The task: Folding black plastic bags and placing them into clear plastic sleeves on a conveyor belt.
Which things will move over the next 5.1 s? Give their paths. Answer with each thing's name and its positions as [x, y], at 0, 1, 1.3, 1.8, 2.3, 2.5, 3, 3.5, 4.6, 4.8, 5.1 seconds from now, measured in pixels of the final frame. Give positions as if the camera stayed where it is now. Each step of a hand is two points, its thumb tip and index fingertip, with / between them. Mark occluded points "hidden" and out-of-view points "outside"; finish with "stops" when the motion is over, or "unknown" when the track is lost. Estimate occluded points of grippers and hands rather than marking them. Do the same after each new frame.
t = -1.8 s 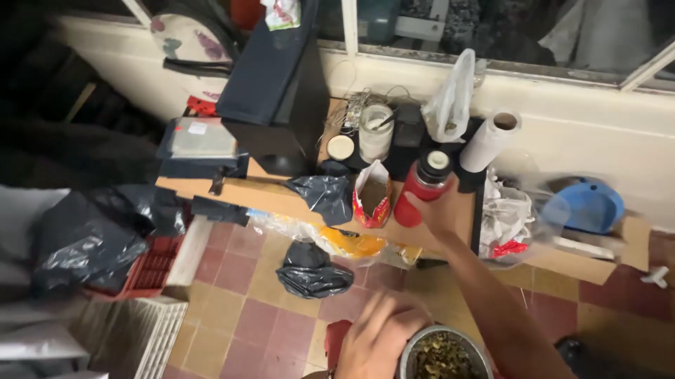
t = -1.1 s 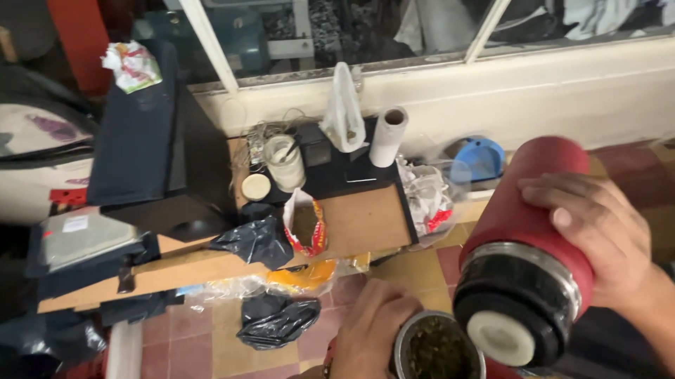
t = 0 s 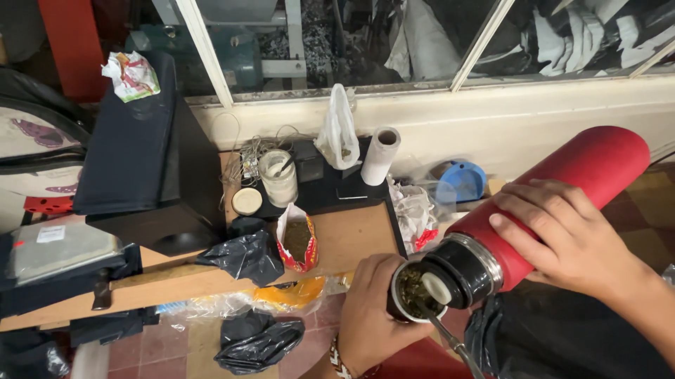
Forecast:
red thermos: [538, 211] [536, 207] [518, 215] [447, 210] [345, 226] [332, 227] stops
mate cup with metal straw: [416, 293] [413, 285] [412, 284] [392, 275] [373, 288] [396, 300] [564, 319] outside outside outside [489, 281]
left hand: [431, 315]/[408, 265] [428, 306]/[403, 258] [429, 306]/[400, 257] [415, 297]/[379, 252] [403, 309]/[361, 263] [418, 319]/[383, 267] [569, 299]/[545, 287] outside outside outside/[640, 371] [497, 311]/[495, 256]
right hand: [499, 277]/[495, 214] [497, 260]/[493, 208] [481, 260]/[491, 203] [434, 247]/[448, 179] [339, 240]/[357, 198] [325, 243]/[345, 202] [342, 262]/[354, 225] [458, 337]/[455, 322] outside outside [446, 370]/[450, 364]

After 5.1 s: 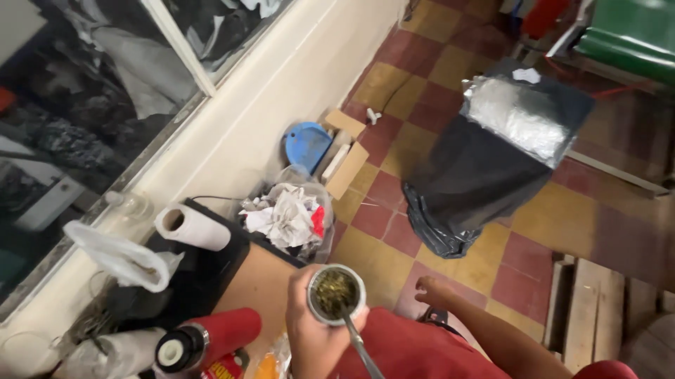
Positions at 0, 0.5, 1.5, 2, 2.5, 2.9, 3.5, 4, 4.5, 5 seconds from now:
mate cup with metal straw: [335, 294] [262, 295] hidden hidden hidden hidden hidden hidden hidden hidden
left hand: [362, 307]/[321, 270] [281, 293]/[244, 293] unknown
right hand: [416, 296]/[416, 288] [410, 298]/[411, 291] [503, 334]/[505, 330] [583, 327]/[581, 326] outside outside outside outside outside outside

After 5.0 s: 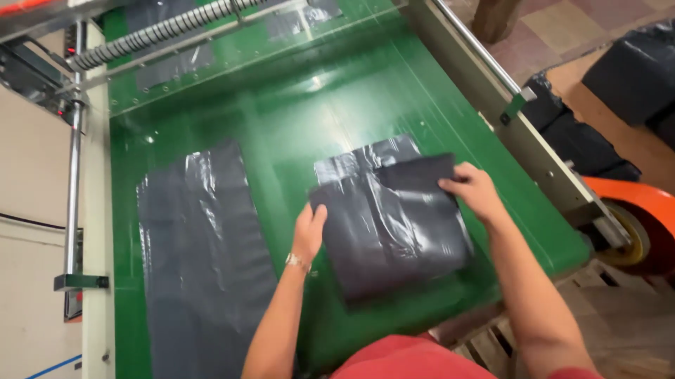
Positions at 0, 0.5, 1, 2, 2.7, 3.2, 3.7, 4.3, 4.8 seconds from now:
stack of black plastic bags: [392, 223] [390, 205] [392, 200] [396, 226] [398, 232] [422, 233] [414, 239] [404, 248] [404, 248]
stack of black plastic bags: [206, 263] [206, 263] [206, 263] [206, 263] [206, 263] [206, 263] [206, 263] [233, 271] [227, 276]
left hand: [322, 211]/[323, 205] [338, 198]/[320, 184] [406, 220]/[394, 193] [383, 229]/[371, 206] [372, 265]/[371, 271] [398, 247]/[393, 233] [303, 284]/[286, 274] [179, 378]/outside [196, 342]/[184, 338]
right hand: [439, 186]/[445, 185] [409, 157]/[418, 140] [396, 166]/[398, 144] [388, 232]/[388, 209] [394, 281]/[379, 250] [448, 244]/[450, 248] unknown

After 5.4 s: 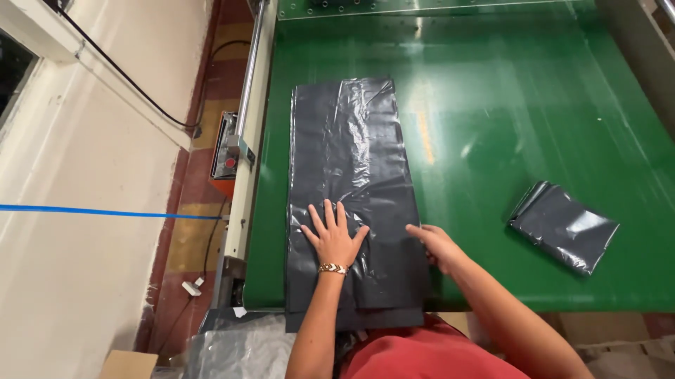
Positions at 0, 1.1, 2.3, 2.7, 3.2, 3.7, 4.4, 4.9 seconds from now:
stack of black plastic bags: [353, 200] [362, 197] [368, 179] [369, 176] [363, 174] [369, 182] stops
left hand: [368, 228]/[339, 205] [295, 305]/[309, 285] [306, 128]/[307, 140] [317, 212]/[310, 213] [315, 223]/[311, 230] [316, 228]/[310, 231] [372, 155]/[361, 145] [373, 153]/[366, 142]
right hand: [406, 227]/[412, 233] [425, 229]/[427, 203] [441, 167]/[443, 166] [426, 234]/[436, 229] [434, 215]/[437, 215] [431, 234]/[438, 226] [426, 239]/[442, 225] [425, 216]/[432, 213]

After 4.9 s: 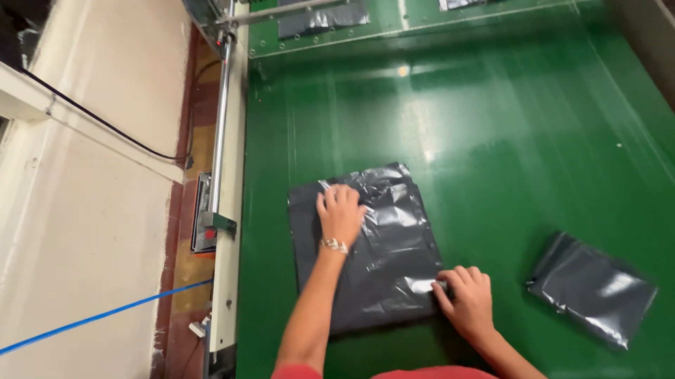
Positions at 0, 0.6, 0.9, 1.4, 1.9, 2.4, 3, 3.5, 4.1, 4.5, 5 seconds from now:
stack of black plastic bags: [367, 248] [364, 248] [363, 248] [371, 288] [368, 289] [370, 298] [405, 330] [412, 296] [543, 313] [588, 290] [597, 292]
left hand: [366, 210]/[357, 200] [392, 283]/[373, 250] [355, 253]/[363, 245] [275, 290]/[295, 272] [304, 324]/[307, 309] [328, 349]/[321, 337] [401, 327]/[404, 334] [387, 288]/[367, 292] [526, 321]/[498, 300] [558, 261]/[528, 257] [594, 267]/[554, 246]
right hand: [431, 285]/[438, 280] [390, 218]/[402, 211] [384, 202]/[389, 191] [430, 267]/[432, 259] [437, 300]/[424, 278] [441, 329]/[432, 323] outside/[398, 374] [433, 303]/[428, 309] [560, 312]/[577, 290] [624, 294]/[667, 277] [618, 292]/[665, 260]

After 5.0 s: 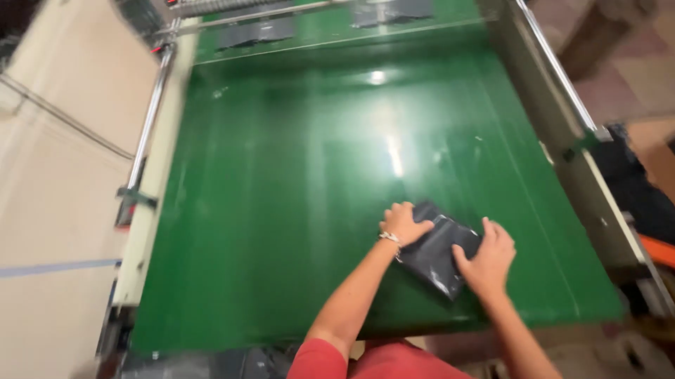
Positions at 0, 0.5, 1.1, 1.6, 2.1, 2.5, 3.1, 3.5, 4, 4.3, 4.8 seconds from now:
stack of black plastic bags: [439, 248] [349, 294] [339, 261] [362, 262] [355, 261] [332, 271] [414, 316] [377, 315] [364, 318] [365, 322] [354, 312]
clear plastic sleeve: hidden hidden outside outside outside outside [290, 248] [295, 248] [290, 246] [291, 242] [283, 242]
left hand: [435, 226]/[414, 213] [330, 289]/[313, 270] outside outside outside outside [323, 274]/[320, 258] [318, 291]/[309, 276] [315, 276]/[309, 278] [318, 274]/[316, 274] [317, 264]/[314, 267]
right hand: [455, 248]/[483, 217] [365, 276]/[358, 261] [340, 259]/[349, 256] [359, 251]/[365, 244] [353, 253]/[359, 242] [334, 266]/[340, 261] [424, 303]/[426, 298] [390, 300]/[389, 294] [377, 309]/[377, 305] [378, 314]/[380, 308] [369, 309]/[374, 301]

